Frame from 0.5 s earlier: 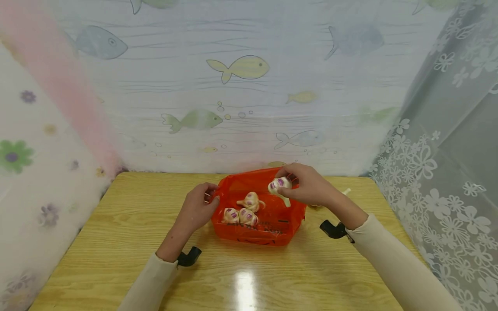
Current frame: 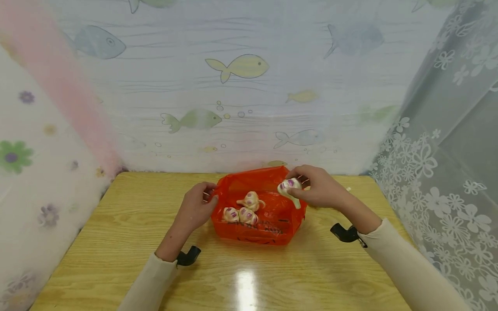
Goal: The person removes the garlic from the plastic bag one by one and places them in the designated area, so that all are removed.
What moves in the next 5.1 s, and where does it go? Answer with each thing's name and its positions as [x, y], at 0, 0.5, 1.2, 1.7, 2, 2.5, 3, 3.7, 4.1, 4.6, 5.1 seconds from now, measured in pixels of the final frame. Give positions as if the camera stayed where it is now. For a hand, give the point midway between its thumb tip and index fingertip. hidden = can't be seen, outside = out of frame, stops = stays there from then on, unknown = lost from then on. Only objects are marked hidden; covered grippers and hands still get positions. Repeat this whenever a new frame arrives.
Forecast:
garlic bulb with purple streaks: [289, 187] [301, 191] [314, 194] [319, 199] [322, 203] [322, 212] [320, 218] [317, 217] [313, 214] stops
right hand: [285, 187] [296, 189] [309, 193] [313, 198] [315, 203] [314, 213] [312, 217] [310, 212] [310, 204] [308, 190] [294, 182]

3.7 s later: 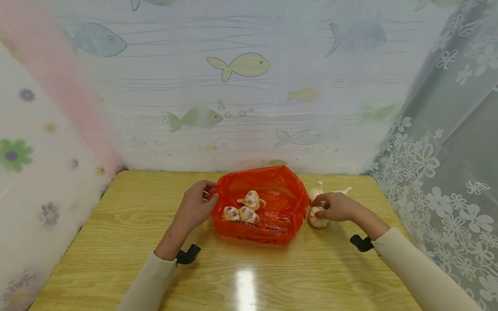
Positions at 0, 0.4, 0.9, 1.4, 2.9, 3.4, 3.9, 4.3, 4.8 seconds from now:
right hand: [311, 211] [311, 203] [309, 190] [295, 181] [253, 190] [248, 192] [247, 196] [247, 202] [245, 204]

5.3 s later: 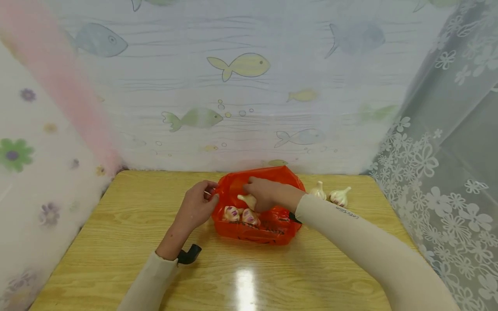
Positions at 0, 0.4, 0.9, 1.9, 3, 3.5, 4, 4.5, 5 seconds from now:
white garlic bulb: [253, 201] [254, 196] [259, 194] [275, 186] [307, 189] [322, 193] [335, 200] [343, 205] [344, 211]
right hand: [247, 202] [248, 199] [254, 196] [268, 184] [302, 186] [317, 192] [331, 198] [339, 205] [340, 209]

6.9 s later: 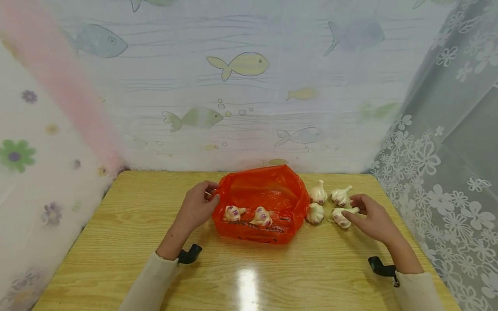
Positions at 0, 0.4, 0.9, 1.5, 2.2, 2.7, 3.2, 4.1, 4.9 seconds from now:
right hand: [344, 206] [345, 198] [340, 191] [325, 188] [300, 186] [283, 189] [271, 195] [257, 209] [255, 216]

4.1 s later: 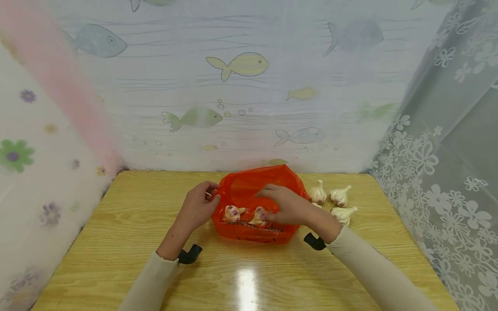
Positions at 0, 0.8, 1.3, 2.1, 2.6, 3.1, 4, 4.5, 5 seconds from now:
garlic bulb with purple base: [261, 217] [261, 217] [260, 218] [260, 217] [258, 216] [259, 210] [264, 202] [269, 199] [277, 196]
right hand: [256, 208] [254, 216] [254, 218] [256, 219] [254, 219] [255, 213] [260, 203] [264, 200] [272, 199]

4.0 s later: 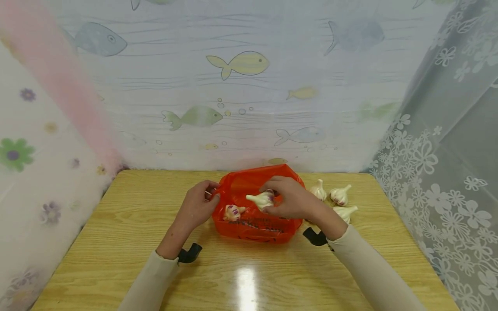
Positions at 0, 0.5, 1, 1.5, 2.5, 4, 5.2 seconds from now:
garlic bulb with purple base: [264, 201] [269, 198] [277, 195] [288, 195] [309, 199] [325, 216] [322, 232]
right hand: [260, 202] [264, 200] [272, 198] [284, 198] [305, 199] [321, 216] [317, 231]

